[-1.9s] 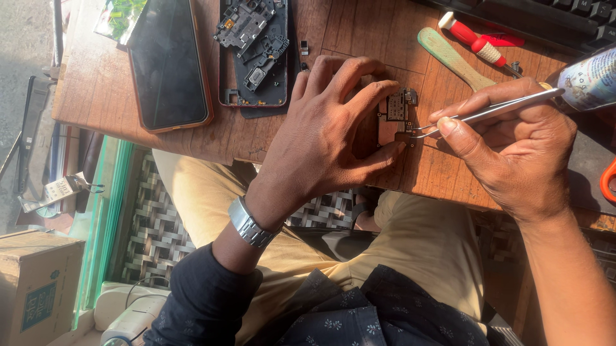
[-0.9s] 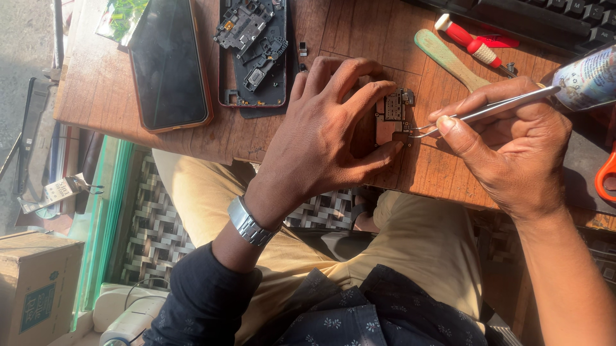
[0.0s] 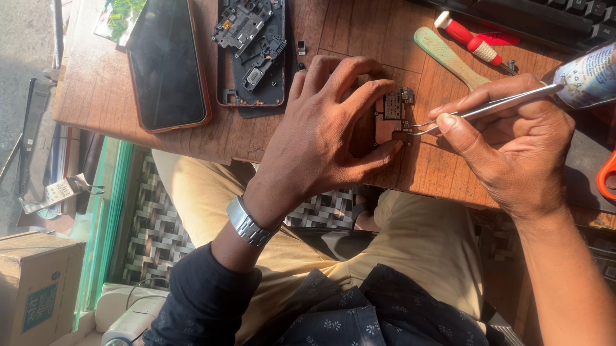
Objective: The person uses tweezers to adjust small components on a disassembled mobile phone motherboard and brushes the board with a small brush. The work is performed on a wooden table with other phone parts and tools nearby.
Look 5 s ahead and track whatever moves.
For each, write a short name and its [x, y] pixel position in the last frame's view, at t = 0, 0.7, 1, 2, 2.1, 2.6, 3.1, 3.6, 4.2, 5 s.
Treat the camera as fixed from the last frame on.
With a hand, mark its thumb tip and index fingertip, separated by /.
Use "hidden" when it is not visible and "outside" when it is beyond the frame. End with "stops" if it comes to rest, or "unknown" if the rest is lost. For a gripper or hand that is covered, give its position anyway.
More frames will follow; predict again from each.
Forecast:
curved metal tweezers: [486, 108] [487, 107] [488, 106] [490, 103] [489, 103] [491, 100] [492, 97] [496, 97] [490, 99] [491, 100]
right hand: [447, 118]/[465, 104] [449, 116]/[466, 102] [449, 115]/[466, 101] [453, 112]/[470, 97] [452, 113]/[469, 98] [455, 109]/[473, 95] [451, 107]/[469, 93] [453, 107]/[473, 90] [451, 110]/[471, 93] [449, 112]/[469, 95]

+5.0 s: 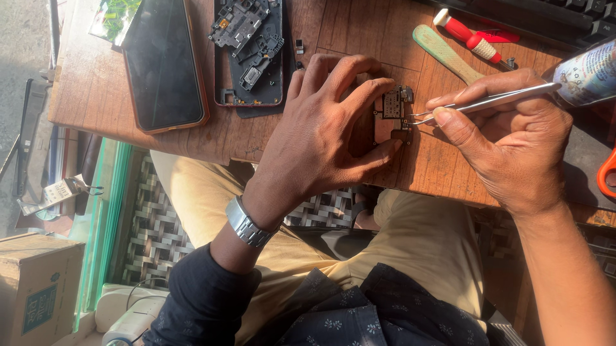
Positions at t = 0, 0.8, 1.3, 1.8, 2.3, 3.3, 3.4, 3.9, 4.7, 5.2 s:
right hand: [442, 114]/[462, 97] [444, 122]/[460, 107] [441, 119]/[458, 107] [439, 117]/[453, 105] [440, 114]/[457, 100] [441, 116]/[457, 102] [440, 117]/[457, 103] [446, 113]/[464, 98] stops

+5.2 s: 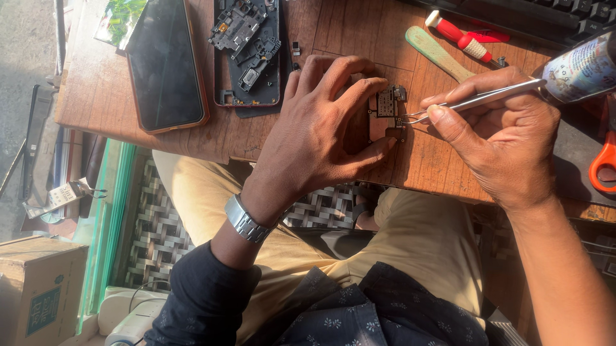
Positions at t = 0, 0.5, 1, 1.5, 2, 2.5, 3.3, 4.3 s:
curved metal tweezers: [474, 101] [474, 97] [483, 85] [465, 84] [468, 91] [486, 95] [579, 188] hidden
small brush with green handle: [460, 73] [460, 73] [460, 73] [460, 73] [460, 73] [460, 73] [460, 73] [479, 123]
small phone circuit board: [386, 113] [387, 112] [388, 111] [386, 111] [390, 115] [392, 119] [396, 157] [408, 170]
left hand: [387, 151]/[380, 82] [387, 150]/[382, 82] [395, 152]/[375, 74] [391, 150]/[376, 81] [393, 153]/[379, 89] [393, 158]/[382, 94] [395, 193]/[387, 131] [408, 202]/[395, 144]
right hand: [440, 109]/[455, 93] [439, 106]/[453, 94] [447, 92]/[465, 80] [432, 90]/[453, 79] [435, 95]/[454, 85] [446, 102]/[472, 92] [557, 182]/[597, 180] [489, 162]/[496, 136]

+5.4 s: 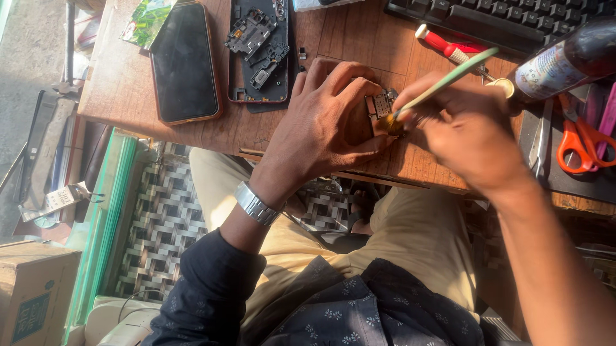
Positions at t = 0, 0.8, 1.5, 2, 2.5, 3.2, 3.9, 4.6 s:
curved metal tweezers: [541, 139] [541, 139] [541, 139] [541, 139] [541, 139] [541, 139] [536, 155] [518, 117]
small brush with green handle: [428, 92] [414, 109] [428, 101] [420, 109] [492, 97] [577, 128] [571, 136] [571, 136]
small phone circuit board: [383, 112] [382, 118] [383, 122] [381, 124] [383, 121] [390, 116] [391, 117] [398, 118]
left hand: [385, 146]/[374, 90] [386, 150]/[374, 96] [383, 156]/[369, 96] [382, 156]/[373, 101] [385, 152]/[373, 99] [391, 149]/[377, 95] [391, 150]/[376, 92] [396, 152]/[387, 95]
right hand: [415, 109]/[404, 100] [409, 110]/[403, 106] [422, 113]/[407, 108] [417, 117]/[403, 113] [456, 119]/[468, 103] [577, 148]/[588, 147] [534, 166]/[565, 143] [491, 129]/[502, 117]

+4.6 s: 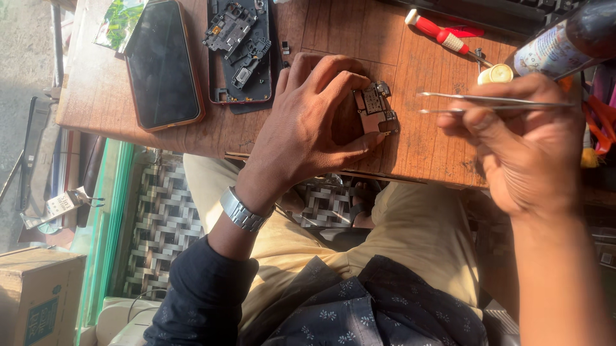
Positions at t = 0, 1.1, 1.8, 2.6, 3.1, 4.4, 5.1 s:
curved metal tweezers: [496, 103] [438, 94] [434, 103] [441, 108] [438, 106] [432, 104] [429, 104]
small phone circuit board: [374, 109] [374, 98] [371, 96] [377, 98] [374, 97] [370, 97] [367, 97]
left hand: [375, 145]/[361, 83] [373, 137]/[371, 69] [366, 140]/[367, 66] [374, 135]/[372, 70] [371, 137]/[369, 69] [365, 142]/[365, 68] [362, 141]/[361, 68]
right hand: [474, 117]/[485, 103] [433, 114]/[430, 92] [433, 113]/[435, 101] [437, 116]/[439, 106] [434, 114]/[436, 104] [428, 113]/[431, 103] [426, 112]/[428, 102]

